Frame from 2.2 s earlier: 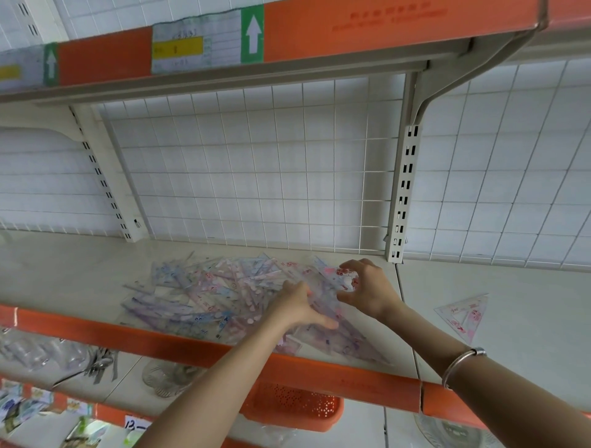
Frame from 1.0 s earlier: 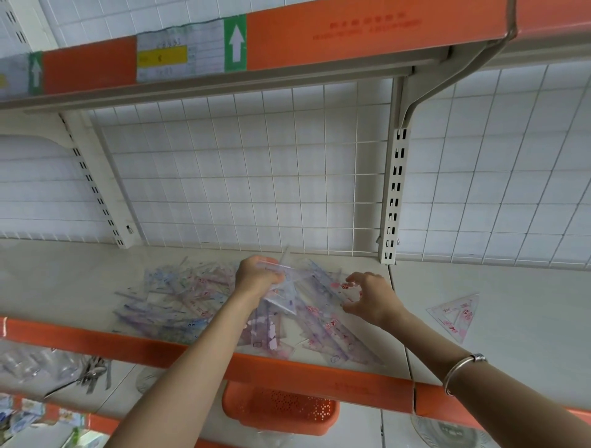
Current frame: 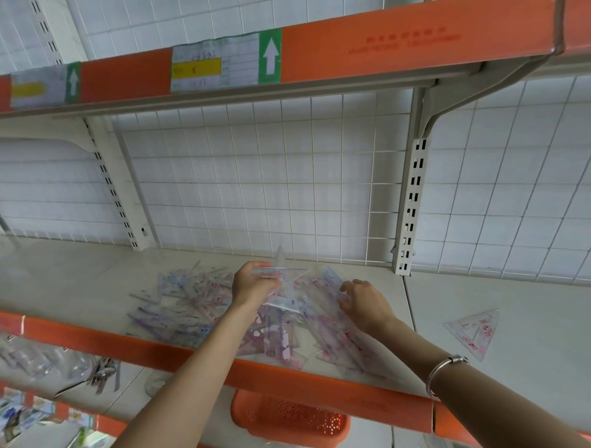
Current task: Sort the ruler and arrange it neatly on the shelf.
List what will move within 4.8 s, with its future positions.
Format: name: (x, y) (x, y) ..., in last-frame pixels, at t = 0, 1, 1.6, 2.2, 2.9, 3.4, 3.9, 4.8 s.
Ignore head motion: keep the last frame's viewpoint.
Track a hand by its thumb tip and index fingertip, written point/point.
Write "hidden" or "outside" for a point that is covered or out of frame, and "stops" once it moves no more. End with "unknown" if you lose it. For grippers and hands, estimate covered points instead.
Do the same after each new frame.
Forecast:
bunch of clear set squares: (282, 282) (292, 286) (262, 284) (260, 284) (267, 288) stops
clear straight ruler with blue print: (342, 294) (360, 313) (328, 279) (317, 315) (335, 342) (351, 320) (321, 292) (335, 279)
left hand: (279, 286)/(270, 267) (286, 288)/(278, 271) (260, 285)/(251, 267) (256, 287)/(249, 270) (263, 289)/(255, 272) stops
right hand: (342, 293)/(341, 291) (353, 296)/(355, 287) (328, 278)/(327, 274) (308, 329)/(321, 302) (323, 331)/(326, 321) (335, 315)/(334, 308) (328, 293)/(325, 289) (338, 285)/(335, 270)

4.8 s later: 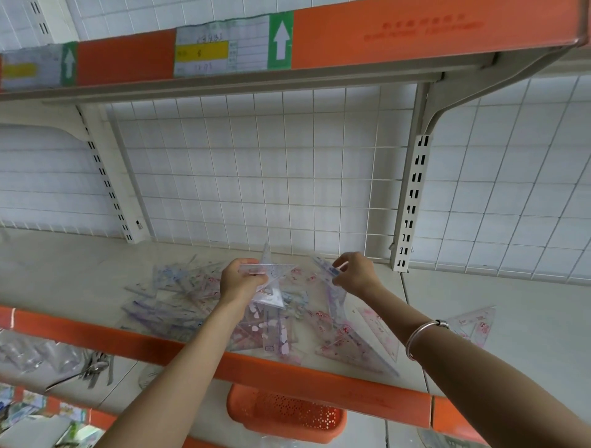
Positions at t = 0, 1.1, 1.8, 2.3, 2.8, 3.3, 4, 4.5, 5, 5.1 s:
bunch of clear set squares: (269, 281) (327, 281) (336, 282) (390, 278) (458, 284) (437, 278) (436, 294) (418, 277) (423, 281) (424, 280)
clear straight ruler with blue print: (334, 274) (388, 304) (397, 305) (481, 287) (553, 297) (517, 300) (499, 289) (487, 300) (483, 308) (483, 308)
clear set square with pink print: (476, 326) (476, 326) (476, 326) (476, 326) (476, 326) (476, 326) (476, 326) (476, 326) (465, 335) (466, 336)
clear set square with pink flowers: (380, 331) (385, 326) (409, 339) (489, 327) (574, 343) (533, 329) (487, 300) (456, 277) (463, 281) (463, 281)
left hand: (265, 280)/(257, 264) (324, 281)/(317, 264) (330, 286)/(323, 268) (386, 284)/(377, 265) (460, 291)/(444, 269) (437, 284)/(418, 259) (441, 304)/(429, 287) (418, 278)/(401, 263) (424, 280)/(421, 261) (422, 279)/(421, 260)
right hand: (337, 281)/(334, 266) (371, 332)/(391, 305) (385, 328)/(399, 321) (465, 308)/(475, 312) (535, 317)/(543, 322) (498, 319)/(501, 321) (473, 301)/(477, 299) (480, 328)/(476, 311) (475, 343)/(471, 313) (477, 345)/(473, 312)

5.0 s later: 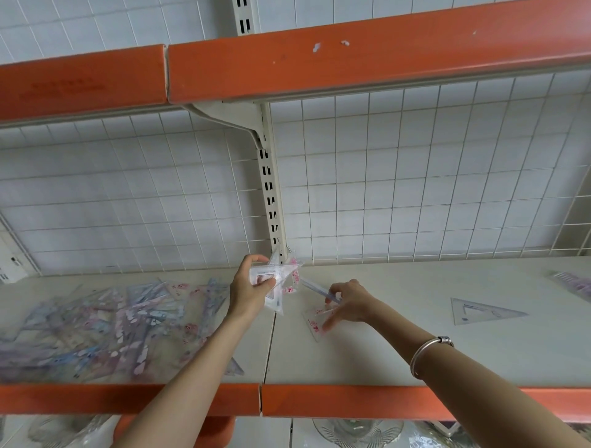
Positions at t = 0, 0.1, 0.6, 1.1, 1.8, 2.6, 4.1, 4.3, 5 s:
bunch of clear set squares: (272, 281) (272, 280) (285, 282) (319, 288) (310, 293) (326, 277) (440, 303) (460, 309) (460, 309)
clear straight ruler with blue print: (330, 296) (330, 296) (355, 295) (400, 288) (379, 285) (400, 276) (475, 298) (488, 293) (484, 293)
clear set square with pink print: (319, 322) (321, 322) (341, 315) (385, 303) (376, 300) (477, 336) stops
clear set square with pink flowers: (292, 277) (292, 277) (303, 278) (334, 287) (324, 297) (317, 309) stops
left hand: (274, 280)/(268, 263) (273, 279)/(268, 262) (286, 282)/(282, 265) (318, 288)/(315, 270) (309, 298)/(305, 281) (326, 286)/(320, 272) (431, 300)/(429, 284) (424, 288)/(417, 270) (476, 304)/(449, 282)
right hand: (319, 329)/(325, 301) (320, 330)/(328, 300) (346, 323)/(356, 309) (402, 305)/(406, 302) (371, 297)/(378, 282) (401, 288)/(401, 277) (482, 309)/(485, 296) (493, 300)/(498, 290) (492, 306)/(495, 292)

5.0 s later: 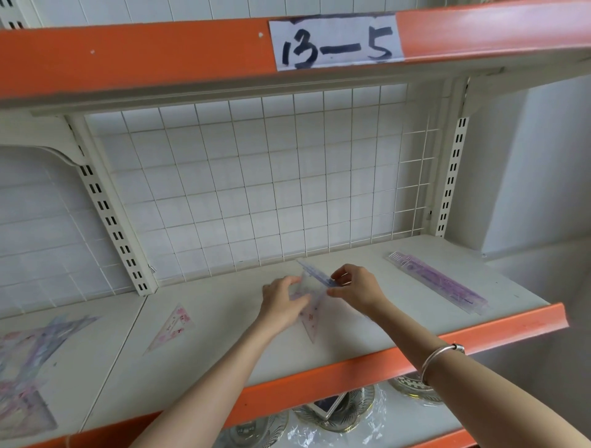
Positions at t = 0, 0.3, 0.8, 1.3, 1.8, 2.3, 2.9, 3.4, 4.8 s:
clear straight ruler with blue print: (329, 282) (342, 276) (415, 277) (435, 290) stops
small clear set square with red print: hidden hidden hidden hidden hidden hidden hidden (8, 369) (42, 319)
left hand: (313, 295)/(299, 278) (329, 275)/(319, 269) (343, 286)/(342, 273) (333, 285)/(331, 270) (222, 296)/(219, 282) (37, 351)/(40, 337) outside outside outside
right hand: (328, 293)/(332, 280) (344, 289)/(346, 273) (429, 285)/(421, 272) (392, 278)/(380, 259) (302, 282)/(286, 265) (146, 313)/(135, 297) outside outside (22, 341)/(47, 305)

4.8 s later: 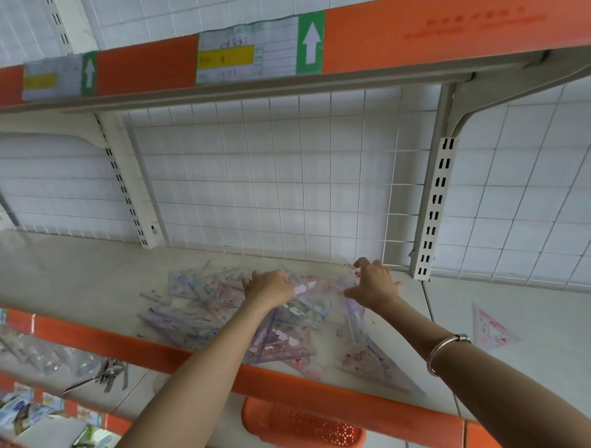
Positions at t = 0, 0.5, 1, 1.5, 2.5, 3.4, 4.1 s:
clear straight ruler with pink and white print: (295, 290) (293, 309) (306, 272) (341, 277) outside (557, 312) outside
clear set square with blue print: (317, 309) (317, 309) (318, 286) (357, 291) outside (580, 306) outside
small clear set square with red print: (356, 276) (364, 278) (369, 282) (408, 288) outside outside outside
left hand: (291, 283)/(287, 282) (314, 313)/(302, 299) (305, 287)/(302, 270) (346, 286)/(353, 252) outside (560, 307)/(578, 297) outside
right hand: (346, 291)/(357, 264) (355, 295)/(363, 266) (359, 300)/(366, 270) (398, 309)/(407, 276) outside outside outside

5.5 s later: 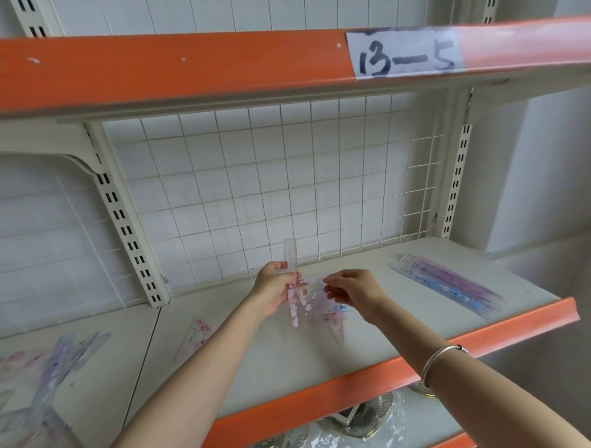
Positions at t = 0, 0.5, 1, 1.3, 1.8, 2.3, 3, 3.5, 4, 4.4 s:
clear straight ruler with pink and white print: (293, 284) (189, 290) (169, 301) (196, 296) (287, 282) (434, 274) (446, 279) hidden hidden hidden
clear set square with blue print: (317, 297) (334, 302) (334, 302) (334, 302) (334, 302) (334, 302) (334, 302) (334, 302) hidden hidden
small clear set square with red print: (326, 294) (241, 295) (202, 338) stops
left hand: (296, 279)/(292, 268) (193, 288)/(193, 276) (172, 299)/(170, 284) (202, 298)/(201, 289) (280, 289)/(280, 282) (360, 274)/(362, 263) (350, 276)/(347, 268) (178, 317)/(178, 306) outside outside
right hand: (328, 282)/(326, 286) (246, 286)/(244, 290) (204, 342)/(200, 343) (232, 296)/(226, 293) (293, 286)/(287, 272) (440, 282)/(444, 282) (401, 268)/(407, 260) (224, 298)/(226, 280) (54, 367)/(60, 344) outside

